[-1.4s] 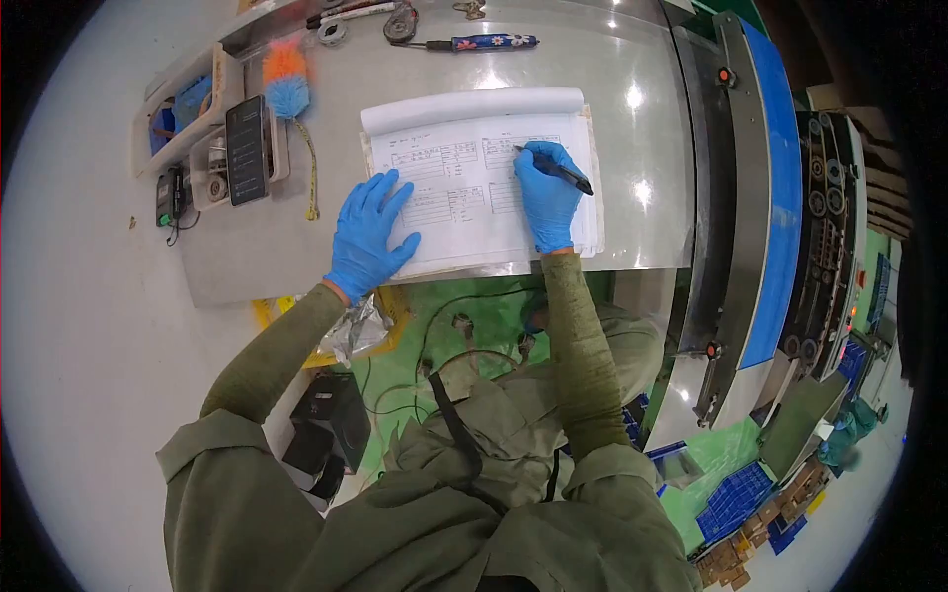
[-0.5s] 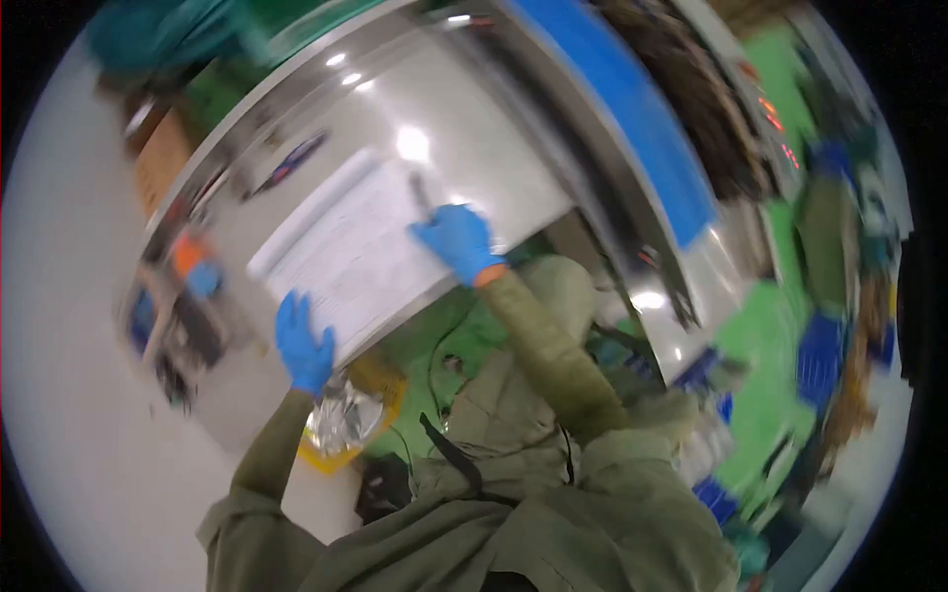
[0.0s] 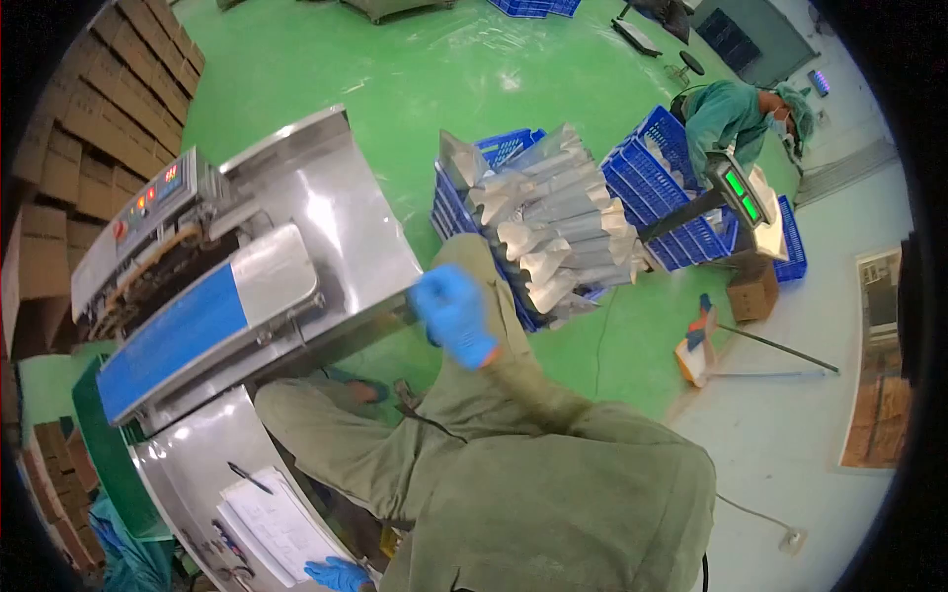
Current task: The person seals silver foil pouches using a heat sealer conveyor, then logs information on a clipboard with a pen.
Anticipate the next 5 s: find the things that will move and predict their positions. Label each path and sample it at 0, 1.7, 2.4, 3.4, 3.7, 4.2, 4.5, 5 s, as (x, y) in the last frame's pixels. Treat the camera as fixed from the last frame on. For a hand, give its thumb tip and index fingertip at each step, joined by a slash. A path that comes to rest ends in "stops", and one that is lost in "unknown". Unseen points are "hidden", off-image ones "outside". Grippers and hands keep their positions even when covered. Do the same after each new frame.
silver foil pouch: (464, 163) (253, 183) (159, 283) (121, 270) (157, 273) (178, 291) (212, 278) (178, 298)
left hand: (322, 556)/(304, 561) (223, 398)/(185, 379) (240, 308)/(202, 273) (172, 282)/(168, 274) (195, 252)/(205, 258) (194, 266)/(201, 273) (175, 286)/(182, 288) (154, 351)/(147, 343)
right hand: (419, 291)/(425, 289) (149, 161)/(143, 147) (215, 230)/(211, 217) (263, 194)/(253, 186) (275, 171)/(274, 185) (257, 203)/(258, 215) (239, 230)/(246, 232) (463, 184)/(484, 189)

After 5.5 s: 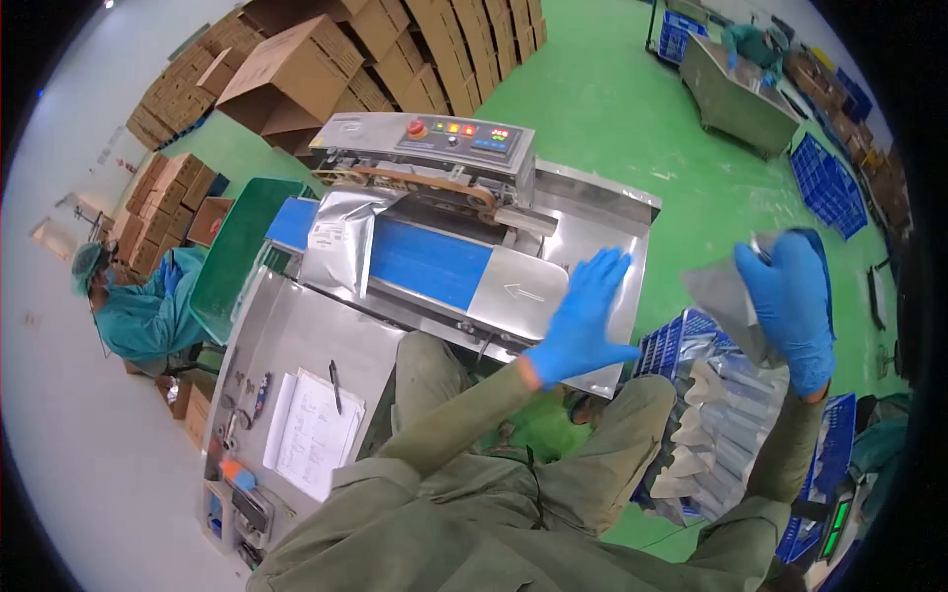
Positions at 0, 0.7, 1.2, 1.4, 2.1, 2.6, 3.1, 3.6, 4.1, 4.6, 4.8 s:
silver foil pouch: (736, 303) (516, 249) (538, 267) (525, 298) (442, 254) (353, 235) (353, 235) (353, 235) (353, 235) hidden hidden
silver foil pouch: hidden hidden hidden hidden hidden (775, 357) (540, 263) (501, 275) (512, 303) (472, 281) (446, 262)
left hand: (631, 338)/(625, 260) (471, 269)/(473, 245) (467, 245)/(472, 248) (488, 238)/(487, 247) (397, 214)/(400, 214) (459, 308)/(461, 289) (525, 297)/(511, 243) (449, 253)/(452, 238) (489, 235)/(485, 241) (444, 217)/(442, 225) (405, 209)/(409, 217)
right hand: (740, 260)/(756, 268) (579, 262)/(584, 249) (612, 281)/(605, 283) (599, 255)/(591, 274) (563, 244)/(561, 250) (723, 340)/(724, 346) (568, 247)/(579, 218) (598, 276)/(601, 271) (599, 256)/(591, 273) (532, 240)/(533, 246) (554, 237)/(552, 246)

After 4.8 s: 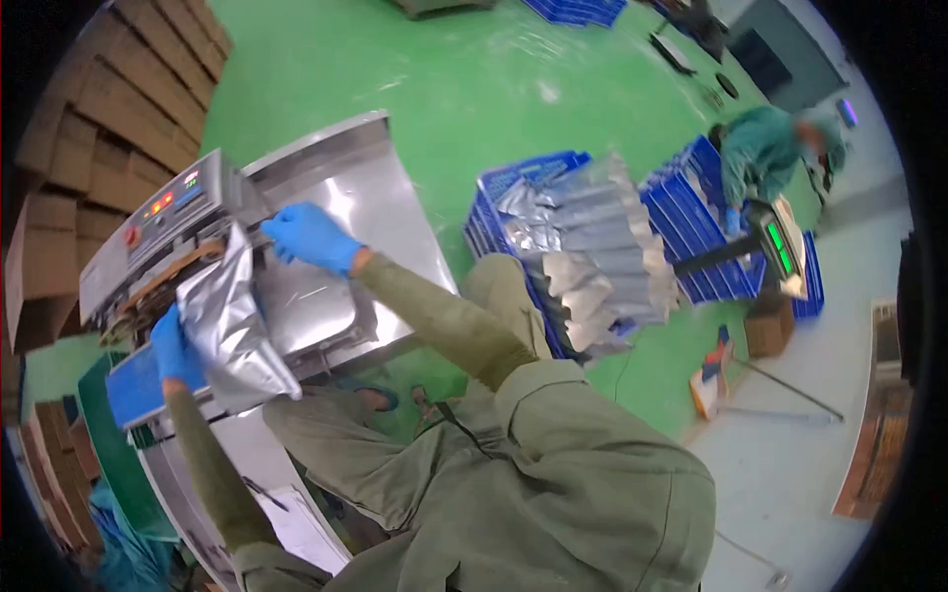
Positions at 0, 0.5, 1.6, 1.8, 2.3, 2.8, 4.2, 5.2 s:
silver foil pouch: (234, 326) (74, 454) (74, 454) (74, 454) hidden hidden hidden hidden
silver foil pouch: hidden (563, 233) (205, 338) (213, 379) (267, 331) (238, 331) (65, 516) (65, 516)
silver foil pouch: hidden hidden hidden hidden hidden hidden (235, 285) (278, 310)
left hand: (174, 310)/(183, 313) (202, 398)/(189, 386) (217, 331)/(205, 309) (207, 326)/(201, 316) (234, 281)/(239, 292) (178, 322)/(182, 320) (251, 337)/(219, 297) (227, 277)/(232, 289)
right hand: (282, 232)/(290, 240) (549, 235)/(555, 240) (339, 239)/(332, 226) (345, 243)/(338, 231) (312, 218)/(315, 233) (293, 249)/(298, 251) (281, 256)/(280, 242) (298, 229)/(303, 249)

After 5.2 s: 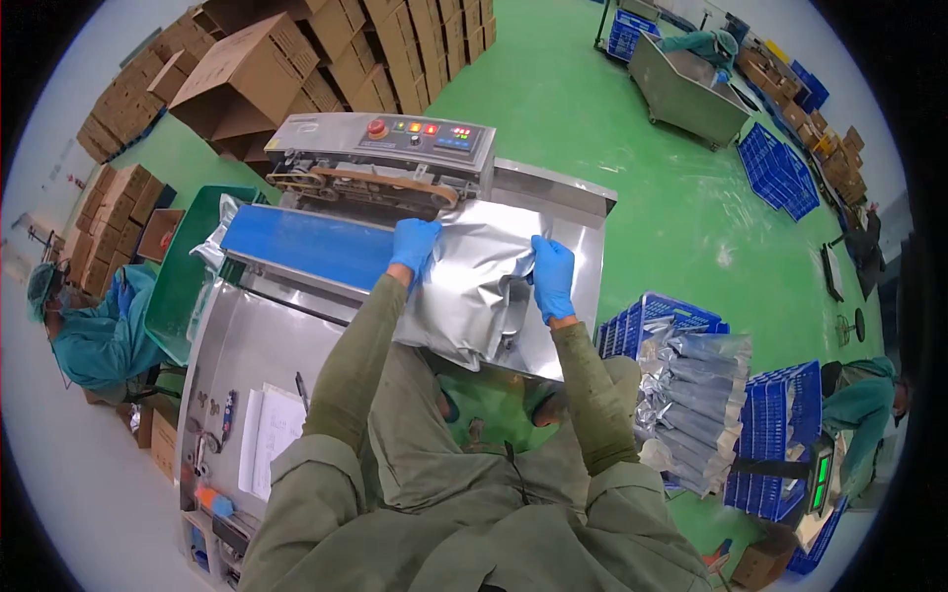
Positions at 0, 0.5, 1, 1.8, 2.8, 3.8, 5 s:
silver foil pouch: (471, 281) (398, 254) (376, 258) (376, 258) (376, 258) hidden hidden
silver foil pouch: hidden hidden (720, 435) (504, 262) (500, 296) (213, 236) (213, 236)
silver foil pouch: hidden hidden hidden hidden hidden (655, 473) (499, 245)
left hand: (438, 226)/(432, 236) (352, 224)/(360, 224) (403, 325)/(399, 310) (479, 296)/(469, 260) (450, 235)/(448, 247) (319, 327)/(316, 320) (475, 283)/(477, 250)
right hand: (536, 239)/(529, 255) (557, 279)/(553, 284) (677, 418)/(677, 425) (559, 273)/(578, 244) (557, 247)/(552, 264) (645, 487)/(654, 490) (539, 252)/(545, 240)

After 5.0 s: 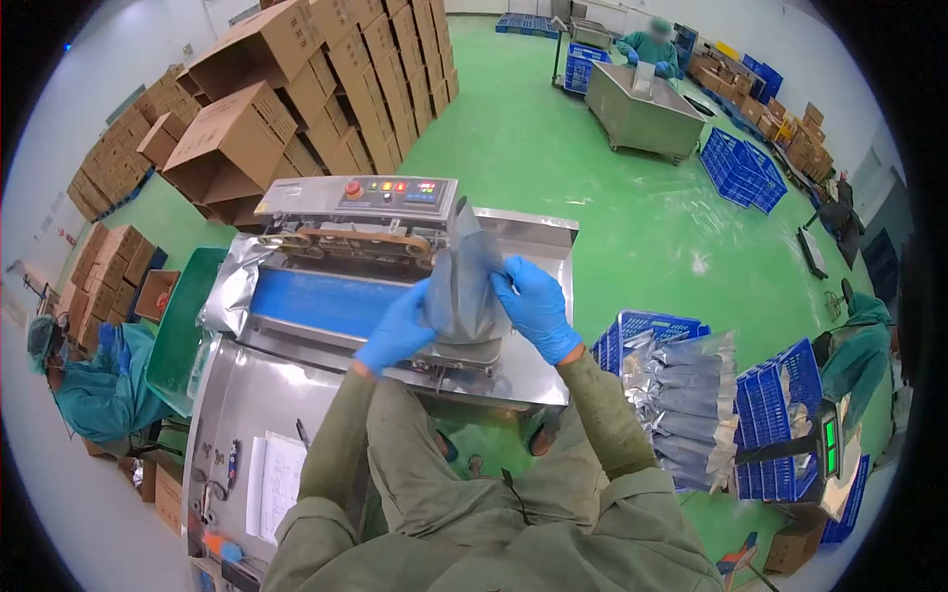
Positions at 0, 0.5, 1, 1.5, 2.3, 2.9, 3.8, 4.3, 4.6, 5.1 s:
silver foil pouch: (467, 281) (479, 299) (453, 324) (348, 322) (264, 292) (264, 292) (264, 292) (264, 292) hidden hidden
silver foil pouch: hidden hidden hidden hidden (624, 264) (476, 276) (453, 328) (365, 323) (211, 282) (211, 282)
left hand: (447, 315)/(446, 287) (416, 282)/(418, 274) (413, 278)/(411, 284) (322, 290)/(326, 287) (580, 333)/(555, 279) (439, 300)/(441, 274) (417, 277)/(412, 288) (339, 267)/(340, 271) (292, 280)/(293, 280) (265, 279)/(261, 269)
right hand: (497, 280)/(501, 270) (534, 283)/(533, 278) (501, 273)/(496, 286) (559, 278)/(559, 284) (630, 298)/(637, 297) (515, 277)/(518, 272) (504, 278)/(499, 288) (470, 256)/(465, 271) (632, 322)/(629, 326) (703, 359)/(706, 364)

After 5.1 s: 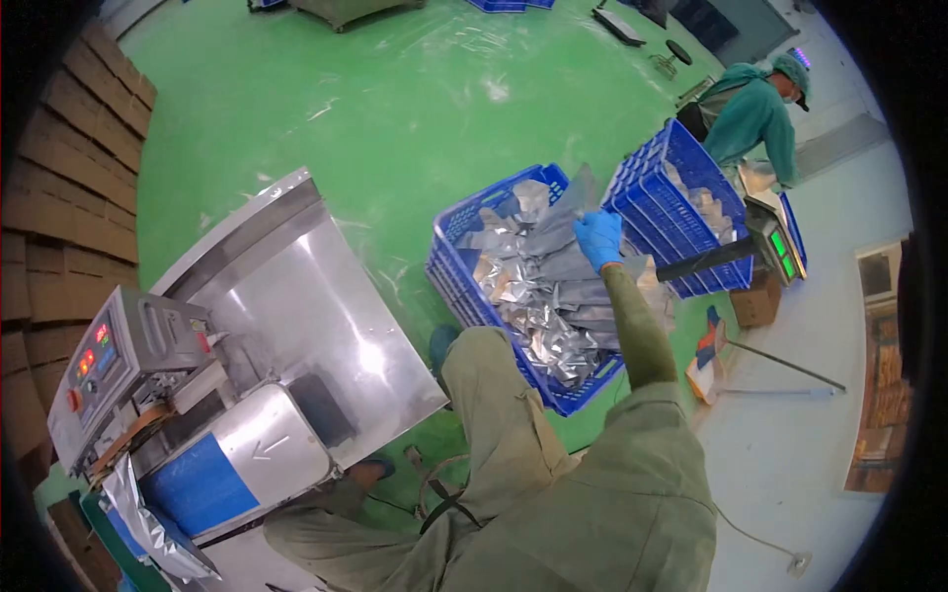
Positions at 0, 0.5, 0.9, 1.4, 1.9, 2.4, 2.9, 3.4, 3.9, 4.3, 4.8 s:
silver foil pouch: (566, 219) (154, 524) (180, 551) (208, 572) (245, 485) (225, 503) (235, 475) (185, 491) (151, 578) stops
silver foil pouch: hidden hidden hidden hidden hidden hidden hidden hidden (572, 270) (187, 513) (210, 537)
left hand: (133, 581)/(122, 569) (256, 476)/(167, 435) (214, 545)/(176, 518) (183, 554)/(176, 545) (178, 442)/(192, 451) (171, 459)/(181, 473) (173, 438)/(183, 450) (154, 537)/(155, 522) (282, 522)/(255, 513) (277, 496)/(229, 457) (209, 558)/(194, 554)
right hand: (577, 223)/(583, 227) outside (185, 493)/(166, 474) (250, 502)/(270, 504) (232, 393)/(247, 406) (224, 417)/(242, 428) (230, 383)/(246, 393) (425, 286)/(424, 279) (589, 233)/(591, 231) unknown

